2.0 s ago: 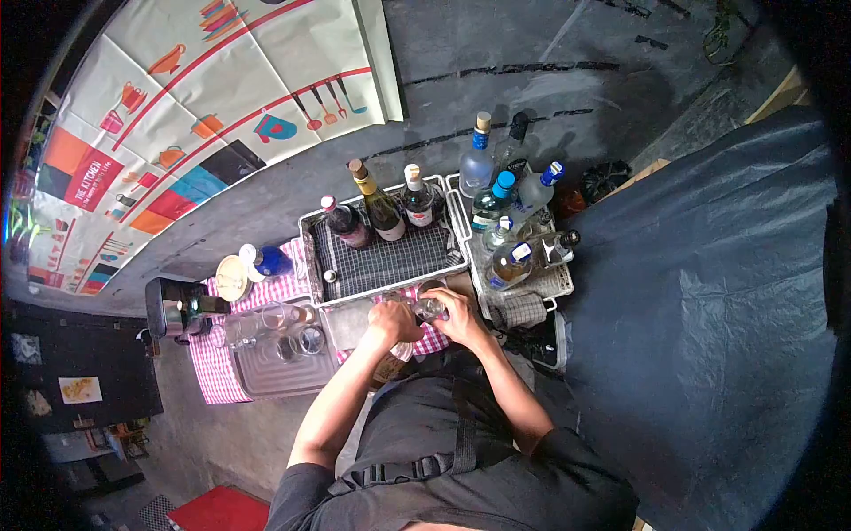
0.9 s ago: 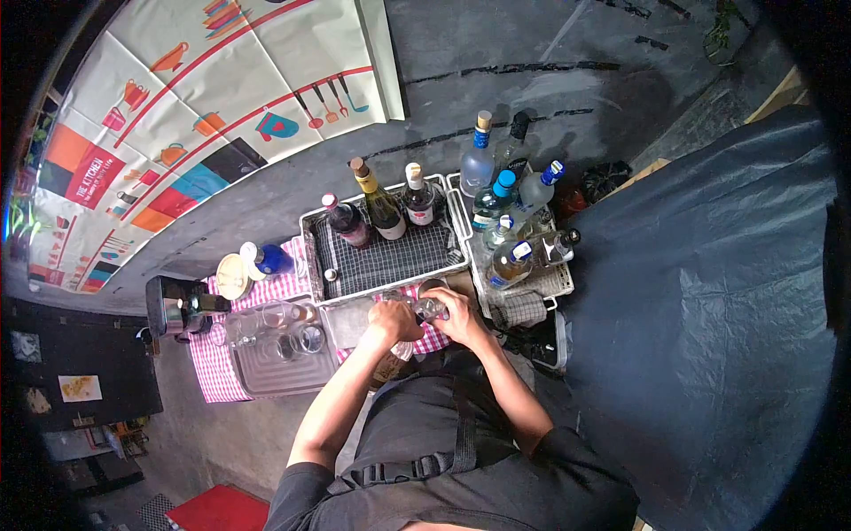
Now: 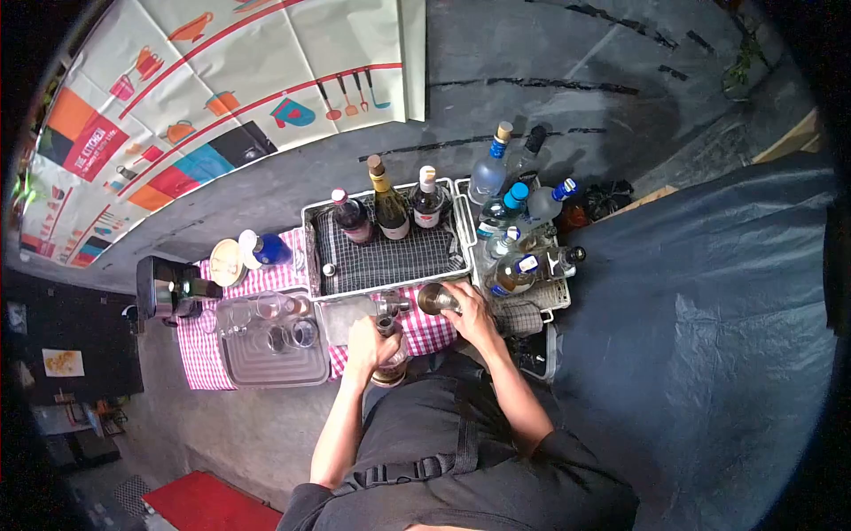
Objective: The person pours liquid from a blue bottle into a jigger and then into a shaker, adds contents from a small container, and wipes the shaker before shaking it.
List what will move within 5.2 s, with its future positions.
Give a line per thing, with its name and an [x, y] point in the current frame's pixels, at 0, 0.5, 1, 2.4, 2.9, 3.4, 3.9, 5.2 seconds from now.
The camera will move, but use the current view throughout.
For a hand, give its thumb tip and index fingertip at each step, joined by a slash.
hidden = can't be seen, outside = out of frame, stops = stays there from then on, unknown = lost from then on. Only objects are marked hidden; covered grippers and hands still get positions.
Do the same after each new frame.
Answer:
clear liquor bottle with amber liquid: [388, 358] [384, 369] [370, 376] [328, 373] [321, 388] [317, 394] [315, 393] [340, 404]
brown bottle stopper: [328, 269] [328, 269] [328, 269] [328, 269] [328, 269] [328, 269] [328, 269] [321, 380]
clear glass jigger: [444, 301] [444, 301] [442, 300] [354, 282] [349, 320] [359, 267] hidden [373, 264]
left hand: [397, 330]/[388, 330] [387, 342]/[379, 346] [373, 350]/[367, 352] [319, 353]/[320, 348] [310, 368]/[311, 364] [308, 374]/[309, 370] [305, 374]/[306, 369] [343, 377]/[342, 370]
right hand: [443, 314]/[446, 284] [445, 313]/[444, 280] [439, 311]/[439, 281] [358, 295]/[350, 271] [356, 334]/[342, 316] [358, 277]/[358, 253] [355, 279]/[354, 249] [322, 383]/[310, 360]

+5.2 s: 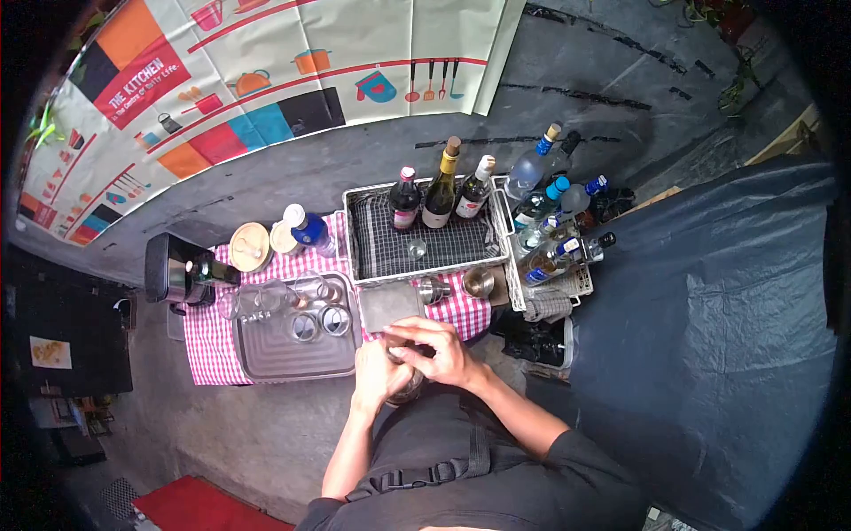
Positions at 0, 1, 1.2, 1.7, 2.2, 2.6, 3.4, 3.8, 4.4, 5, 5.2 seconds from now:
clear liquor bottle with amber liquid: [403, 381] [399, 408] [401, 405] [380, 341] [351, 231] [363, 214] stops
brown bottle stopper: [396, 350] [391, 383] [395, 378] [350, 307] [331, 202] [346, 187] [357, 190] stops
left hand: [408, 351]/[404, 345] [408, 381]/[401, 376] [412, 380]/[406, 379] [377, 318]/[389, 304] [351, 206]/[355, 197] [362, 189]/[365, 180] [371, 192]/[373, 186] [375, 194]/[370, 188] [379, 208]/[363, 189] [355, 225]/[334, 210] [361, 256]/[349, 255]
right hand: [398, 353]/[386, 329] [383, 366]/[376, 352] [388, 367]/[384, 349] [407, 322]/[400, 300] [439, 314]/[438, 322] [448, 303]/[453, 320] [467, 298]/[470, 304] [478, 294]/[488, 286] [467, 303]/[490, 263] stops

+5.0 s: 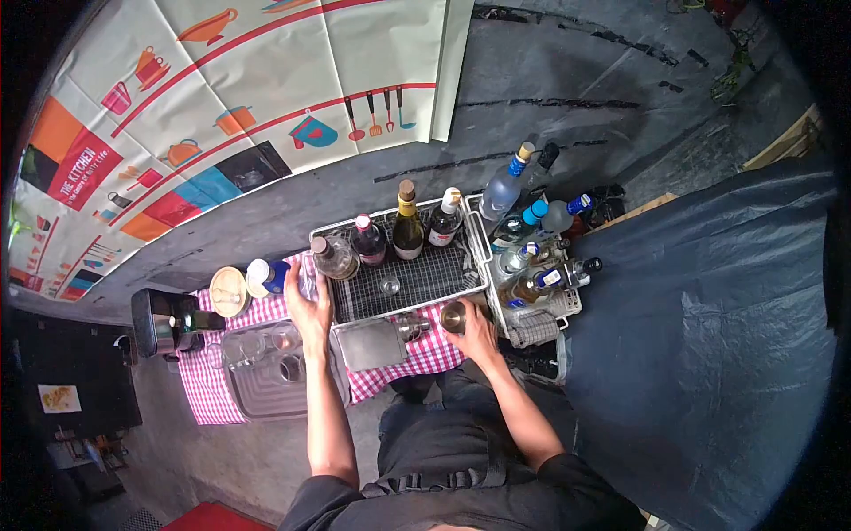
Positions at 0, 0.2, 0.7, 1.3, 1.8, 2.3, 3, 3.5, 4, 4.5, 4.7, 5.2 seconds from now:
blue plastic bottle: [277, 276] [277, 276] [277, 276] [277, 276] [277, 276] [277, 276] [279, 277] [278, 273] [244, 316] [408, 418] [451, 416] [430, 427]
white bottle cap: [258, 271] [258, 271] [258, 271] [258, 271] [258, 271] [258, 271] [264, 268] [257, 264] [207, 286] [418, 412] [465, 405] [466, 446]
left hand: [318, 277]/[296, 263] [329, 307]/[318, 306] [426, 344]/[404, 335] [372, 387]/[377, 404] [350, 418]/[347, 437] [349, 437]/[344, 432] [287, 299]/[275, 267] [280, 291]/[273, 259] [251, 346]/[235, 286] [423, 467]/[403, 389] [474, 455]/[453, 393] [455, 441]/[420, 415]
right hand: [446, 333]/[463, 298] [446, 333]/[463, 299] [446, 333]/[463, 299] [442, 353]/[455, 354] [419, 390]/[435, 405] [419, 415]/[425, 397] [391, 408]/[400, 396] [384, 412]/[396, 400] [298, 391]/[320, 341] [403, 444]/[414, 403] [454, 439]/[455, 411] [442, 456]/[463, 417]

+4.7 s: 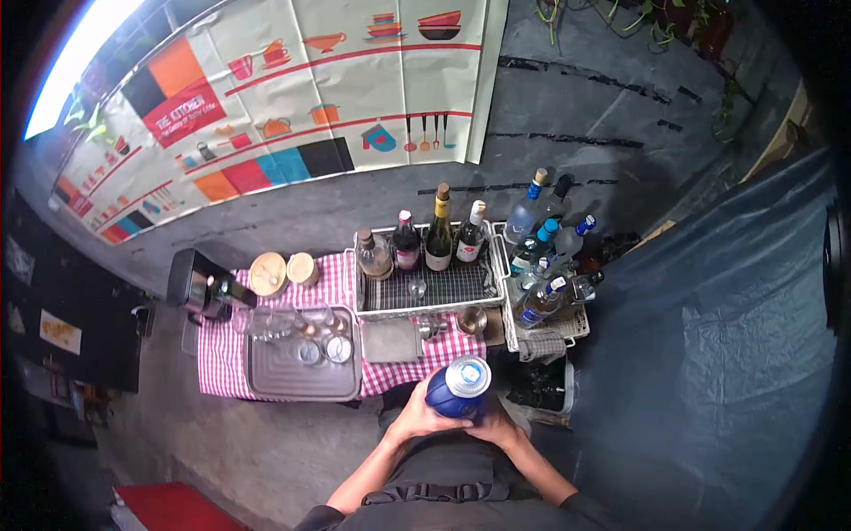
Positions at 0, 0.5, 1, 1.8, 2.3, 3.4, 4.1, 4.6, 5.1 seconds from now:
clear glass jigger: [418, 288] [418, 288] [418, 288] [418, 288] [418, 288] [418, 288] [428, 286] [475, 320] [475, 319]
blue plastic bottle: [453, 394] [432, 407] [403, 413] [389, 402] [396, 380] [400, 378] [395, 372] [431, 359] [429, 359]
white bottle cap: [468, 377] [464, 394] [423, 407] [486, 354] [487, 352] hidden hidden hidden hidden
left hand: [470, 429]/[459, 368] [454, 424]/[425, 391] [416, 431]/[396, 396] [402, 424]/[387, 384] [420, 392]/[394, 364] [424, 386]/[395, 363] [418, 378]/[385, 357] [439, 381]/[423, 346] [437, 384]/[419, 351]
right hand: [453, 421]/[458, 390] [440, 407]/[465, 376] [417, 425]/[413, 375] [473, 362]/[484, 343] [477, 361]/[482, 347] [456, 300]/[460, 281] [421, 301]/[418, 279] [474, 336]/[473, 307] [475, 333]/[471, 304]

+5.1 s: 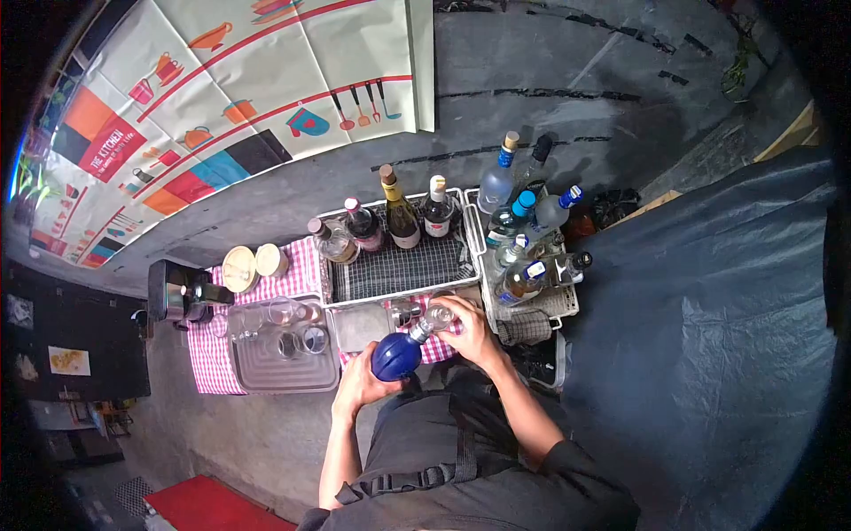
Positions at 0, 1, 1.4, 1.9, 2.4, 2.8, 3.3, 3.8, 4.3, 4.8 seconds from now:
clear glass jigger: [439, 316] [438, 317] [438, 318] [438, 319] [438, 320] [439, 320] [448, 315] [457, 307] [451, 308] [440, 316]
right hand: [440, 331]/[434, 299] [440, 329]/[432, 302] [441, 331]/[432, 305] [442, 332]/[432, 306] [440, 334]/[432, 307] [439, 334]/[432, 307] [437, 333]/[438, 301] [455, 320]/[455, 287] [448, 320]/[445, 290] [442, 331]/[435, 303]

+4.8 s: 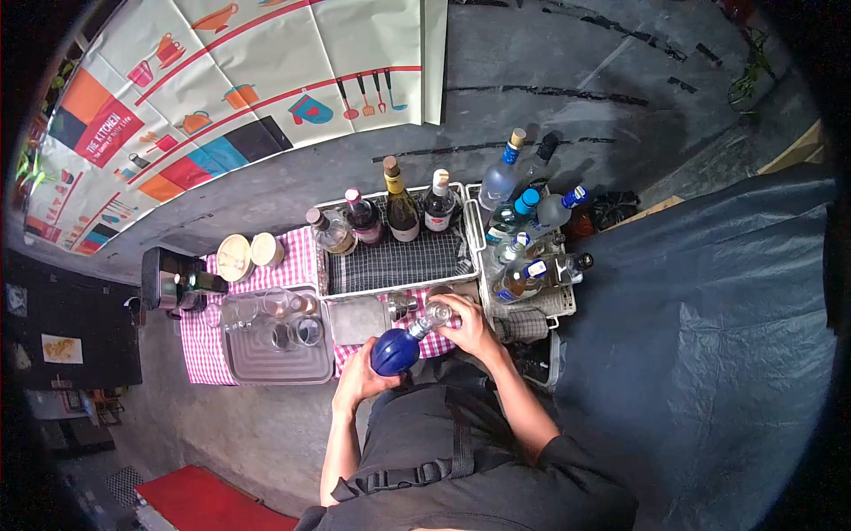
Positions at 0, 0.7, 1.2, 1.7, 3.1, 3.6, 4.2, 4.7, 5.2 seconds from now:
clear glass jigger: [439, 312] [439, 313] [440, 315] [441, 316] [454, 302] [448, 304] [439, 312] [436, 317] [436, 320]
right hand: [440, 327]/[434, 298] [440, 329]/[432, 300] [445, 329]/[434, 301] [442, 329]/[433, 303] [449, 314]/[448, 282] [441, 318]/[441, 286] [443, 325]/[432, 298] [441, 328]/[432, 301] [445, 330]/[431, 305]

